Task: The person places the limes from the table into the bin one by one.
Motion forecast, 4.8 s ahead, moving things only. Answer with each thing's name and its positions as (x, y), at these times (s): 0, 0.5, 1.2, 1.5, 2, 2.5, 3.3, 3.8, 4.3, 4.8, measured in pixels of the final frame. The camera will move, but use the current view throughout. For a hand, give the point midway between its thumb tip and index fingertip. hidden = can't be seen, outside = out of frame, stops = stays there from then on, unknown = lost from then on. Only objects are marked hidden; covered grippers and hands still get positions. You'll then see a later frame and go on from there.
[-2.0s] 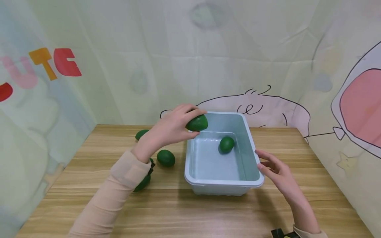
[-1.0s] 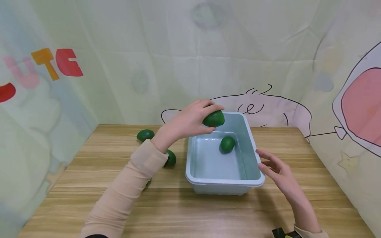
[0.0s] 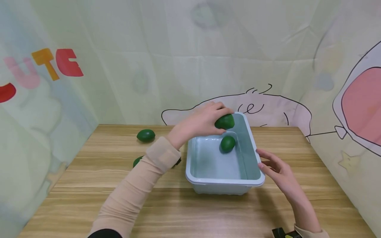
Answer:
green lime: (224, 122) (228, 126) (233, 134) (233, 137) (234, 139) (208, 144) stops
left hand: (222, 122) (225, 126) (229, 135) (229, 138) (229, 140) (229, 139) (225, 138) (221, 137) (217, 137) (213, 136)

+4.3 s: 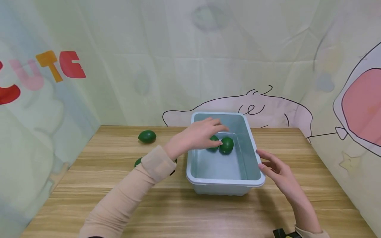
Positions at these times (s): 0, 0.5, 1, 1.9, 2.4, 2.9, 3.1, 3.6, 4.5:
left hand: (218, 138) (214, 137) (209, 137) (198, 140) (192, 143) (186, 142) (183, 143) (178, 148) (164, 160)

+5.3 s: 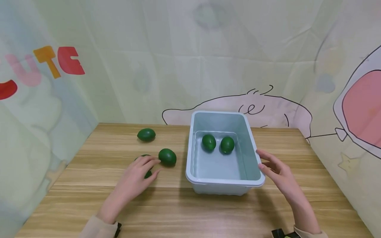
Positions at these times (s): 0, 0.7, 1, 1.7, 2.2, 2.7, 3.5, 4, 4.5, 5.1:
left hand: (154, 165) (146, 171) (143, 173) (143, 175) (143, 177) (144, 179) (144, 180) (145, 180) (146, 179) (147, 177)

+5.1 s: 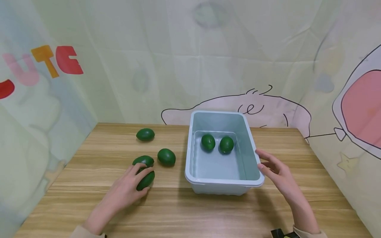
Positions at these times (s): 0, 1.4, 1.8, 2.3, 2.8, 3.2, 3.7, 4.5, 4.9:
green lime: (145, 179) (147, 166) (150, 161) (154, 156) (160, 151) (166, 151) (170, 149) (178, 145) (183, 142)
left hand: (146, 177) (147, 164) (150, 159) (154, 154) (161, 151) (167, 150) (171, 148) (179, 144) (184, 140)

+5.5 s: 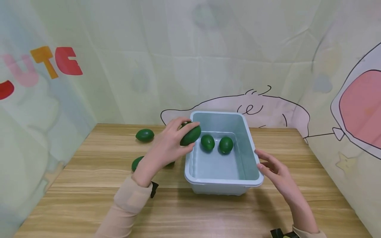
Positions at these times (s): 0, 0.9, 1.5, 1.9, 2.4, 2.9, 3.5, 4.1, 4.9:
green lime: (190, 134) (204, 126) (211, 122) (214, 119) (218, 118) (219, 119) (221, 122) (223, 124) (223, 127)
left hand: (190, 134) (203, 126) (210, 121) (213, 119) (216, 119) (217, 120) (219, 123) (220, 126) (220, 127)

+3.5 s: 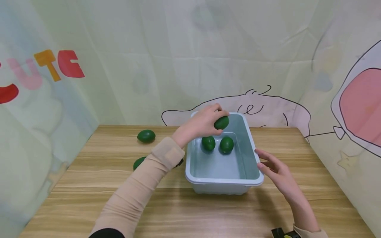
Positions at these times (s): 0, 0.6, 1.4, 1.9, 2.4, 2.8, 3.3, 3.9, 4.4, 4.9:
green lime: (221, 122) (222, 124) (223, 127) (218, 151) stops
left hand: (219, 123) (220, 126) (220, 127) (220, 127) (217, 128) (216, 130) (214, 135) (209, 136) (202, 137) (196, 137)

